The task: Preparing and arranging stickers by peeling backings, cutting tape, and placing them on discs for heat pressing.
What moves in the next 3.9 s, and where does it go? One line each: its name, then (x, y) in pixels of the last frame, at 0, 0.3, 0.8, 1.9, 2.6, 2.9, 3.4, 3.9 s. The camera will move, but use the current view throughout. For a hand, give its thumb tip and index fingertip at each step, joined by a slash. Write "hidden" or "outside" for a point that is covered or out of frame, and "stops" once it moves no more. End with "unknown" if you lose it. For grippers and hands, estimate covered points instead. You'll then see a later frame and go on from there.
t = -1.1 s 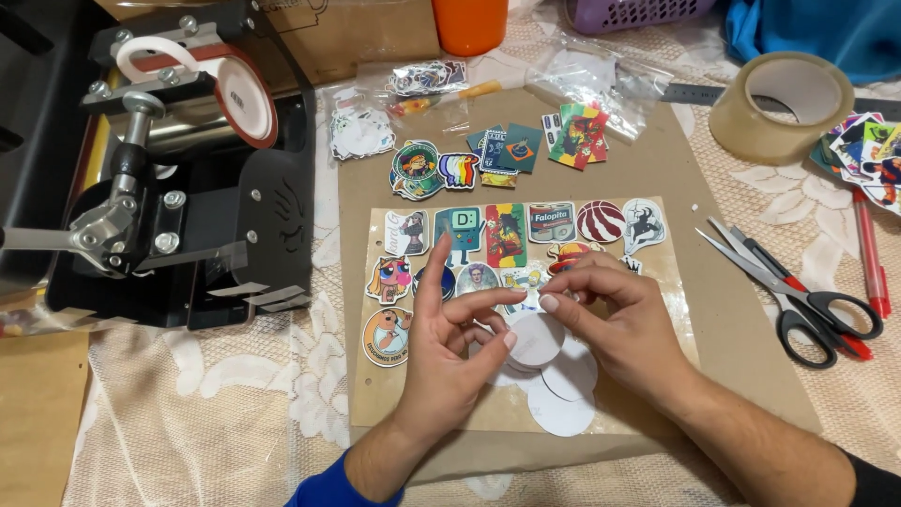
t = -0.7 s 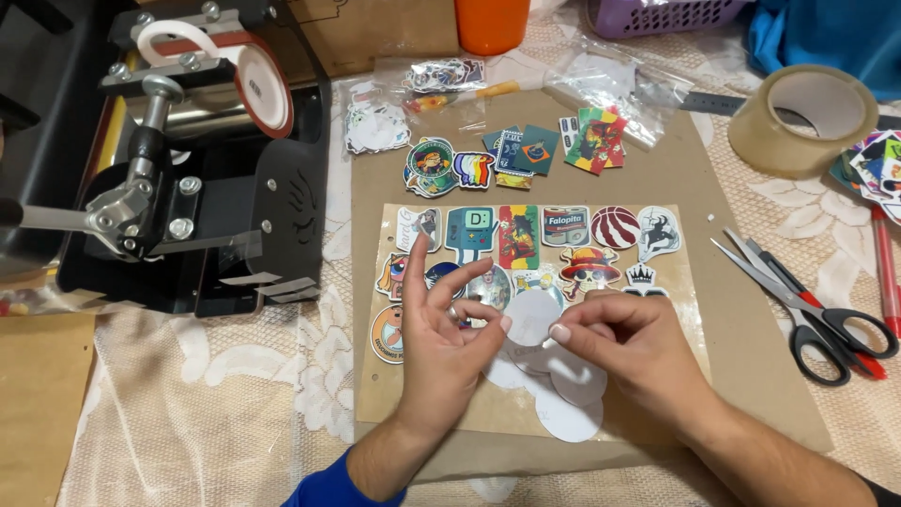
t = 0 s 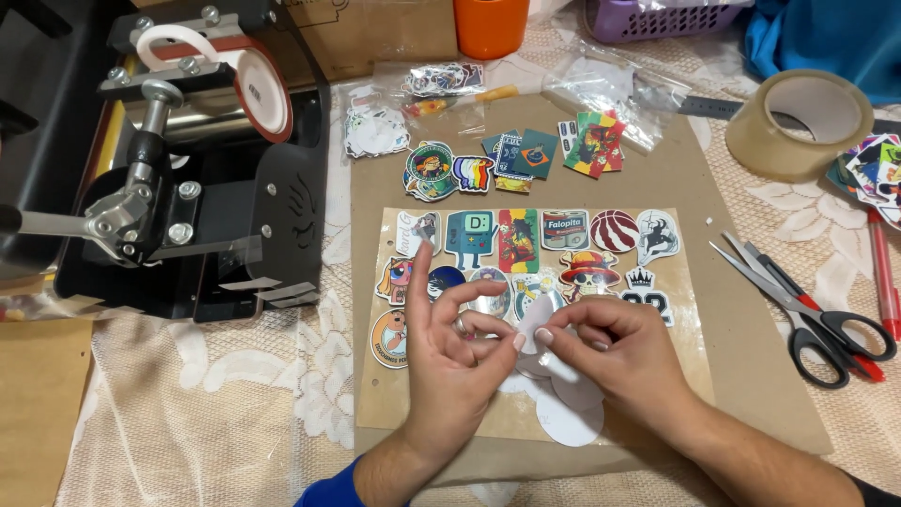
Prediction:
black-handled scissors: (800, 313) (800, 313) (800, 313) (800, 313) (800, 313) (800, 313) (807, 319) (839, 307)
round white sticker disc: (536, 324) (537, 323) (536, 323) (539, 348) stops
small piece of clear tape: (531, 335) (534, 335) (533, 321) (547, 330) (541, 324) (542, 314) (530, 323) (528, 324)
left hand: (518, 336)/(423, 248) (527, 346)/(422, 254) (507, 322)/(429, 242) (533, 349)/(540, 317) (524, 335)/(525, 328) (517, 328)/(515, 328) (511, 324)/(512, 320) (512, 322)/(511, 318)
right hand: (542, 331)/(546, 338) (544, 333)/(547, 321) (557, 321)/(542, 325) (559, 328)/(561, 331) (562, 338)/(563, 336) (567, 320)/(563, 300) (837, 367)/(818, 303) (827, 329)/(850, 278)

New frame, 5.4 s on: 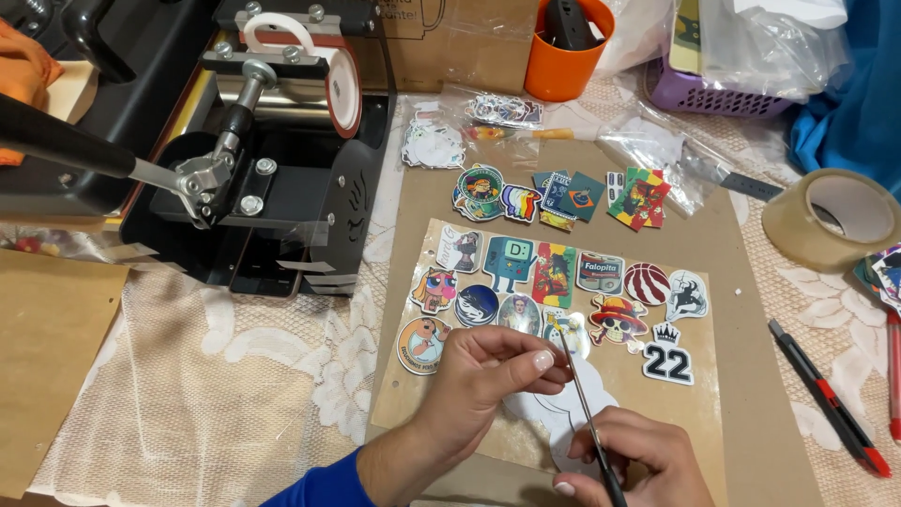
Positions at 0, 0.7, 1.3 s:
black-handled scissors: (594, 434) (619, 410) (742, 413)
small piece of clear tape: (563, 358) (560, 350) (533, 343)
left hand: (550, 360)/(556, 356) (551, 351)/(516, 274) (530, 341)/(484, 276)
right hand: (553, 482)/(575, 464) (651, 413)/(633, 384) (717, 418)/(722, 382)

